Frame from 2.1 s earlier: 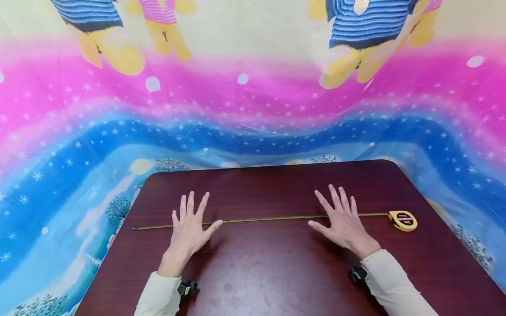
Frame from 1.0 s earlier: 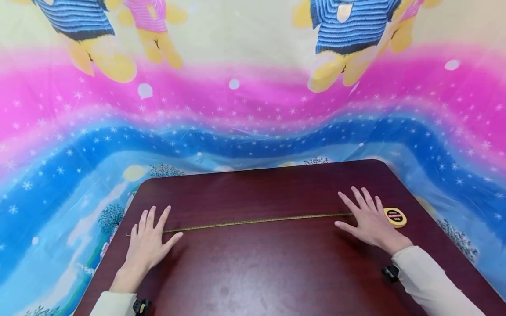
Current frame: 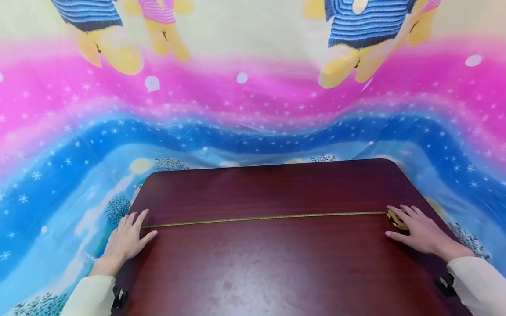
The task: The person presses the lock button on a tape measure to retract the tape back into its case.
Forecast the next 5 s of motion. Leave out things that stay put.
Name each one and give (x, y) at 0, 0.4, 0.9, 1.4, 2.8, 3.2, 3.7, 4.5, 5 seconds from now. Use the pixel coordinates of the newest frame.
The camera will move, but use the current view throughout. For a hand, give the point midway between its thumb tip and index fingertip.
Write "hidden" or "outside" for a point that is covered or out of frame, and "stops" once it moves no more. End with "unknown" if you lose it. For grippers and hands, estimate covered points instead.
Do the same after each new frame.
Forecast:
yellow tape measure: (399, 219) (401, 219) (404, 221) (406, 221) (408, 212) (407, 212) (410, 213) (413, 213) (413, 216)
left hand: (154, 222) (148, 224) (142, 227) (142, 228) (136, 225) (134, 223) (132, 222) stops
right hand: (390, 220) (394, 221) (400, 221) (400, 222) (405, 217) (404, 218) (405, 217) (406, 218) (404, 212)

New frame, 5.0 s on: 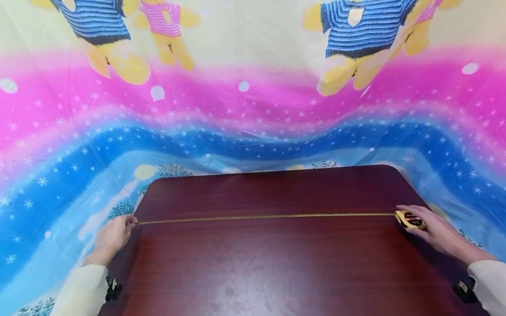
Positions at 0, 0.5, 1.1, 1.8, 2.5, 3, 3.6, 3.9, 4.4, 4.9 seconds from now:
yellow tape measure: (410, 219) (410, 220) (403, 221) (402, 220) (396, 219) (396, 218) (390, 218) (389, 218) (387, 219) (384, 219)
left hand: (135, 224) (137, 224) (138, 225) (140, 222) (144, 223) (145, 222) (148, 222) stops
right hand: (405, 217) (406, 220) (401, 221) (399, 221) (393, 220) (392, 220) (387, 220) (387, 219) (384, 220) (382, 221)

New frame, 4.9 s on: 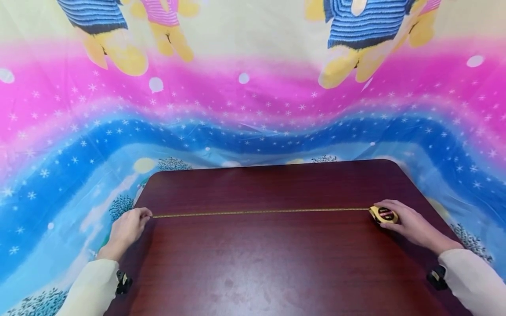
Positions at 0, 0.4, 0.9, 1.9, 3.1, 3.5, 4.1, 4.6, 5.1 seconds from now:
yellow tape measure: (384, 214) (382, 216) (380, 215) (381, 214) (375, 216) stops
left hand: (151, 218) (153, 219) (154, 219) (158, 218) (159, 217) (160, 218) (162, 219) (166, 219) (170, 219)
right hand: (382, 216) (380, 217) (377, 216) (378, 214) (373, 217) stops

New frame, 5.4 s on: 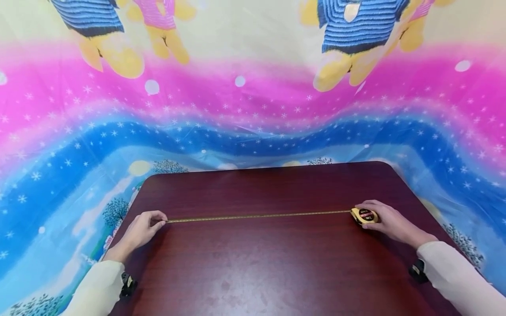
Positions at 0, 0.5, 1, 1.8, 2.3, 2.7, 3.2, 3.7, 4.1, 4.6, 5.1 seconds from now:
yellow tape measure: (365, 215) (359, 216) (355, 215) (348, 215) (347, 214) (345, 216) (344, 214) (339, 215) (335, 216) (334, 217) (330, 217)
left hand: (168, 223) (173, 222) (175, 221) (181, 220) (182, 220) (185, 222) (190, 221) (194, 221) (196, 222) (201, 222) (202, 223)
right hand: (363, 217) (357, 218) (353, 217) (346, 217) (344, 216) (343, 216) (343, 216) (337, 216) (334, 218) (331, 218) (328, 218)

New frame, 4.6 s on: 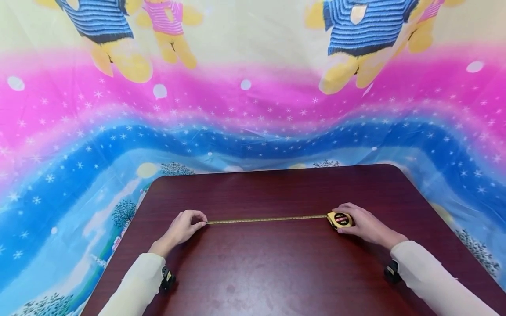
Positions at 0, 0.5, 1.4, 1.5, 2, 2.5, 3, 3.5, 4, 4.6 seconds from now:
yellow tape measure: (341, 219) (337, 220) (331, 218) (331, 218) (328, 217) (324, 218) (320, 218) (318, 218) (315, 218) (312, 219)
left hand: (208, 223) (208, 225) (214, 223) (215, 223) (217, 223) (220, 221) (223, 222) (229, 223) (233, 224) (239, 225)
right hand: (338, 221) (335, 221) (329, 219) (329, 219) (325, 219) (321, 219) (317, 219) (314, 221) (312, 220) (309, 221)

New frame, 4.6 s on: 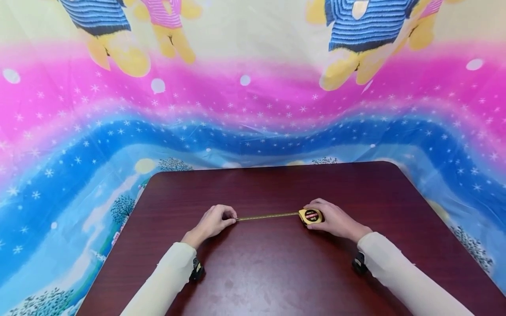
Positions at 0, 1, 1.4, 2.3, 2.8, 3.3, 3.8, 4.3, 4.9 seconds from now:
yellow tape measure: (311, 216) (306, 215) (303, 215) (298, 216) (296, 217) (291, 217) (289, 217) (287, 218) (283, 221)
left hand: (238, 221) (247, 218) (250, 218) (256, 217) (260, 218) (266, 217) (268, 217) (271, 218) (275, 219)
right hand: (308, 218) (303, 217) (300, 218) (295, 218) (293, 219) (288, 219) (286, 220) (283, 221) (279, 224)

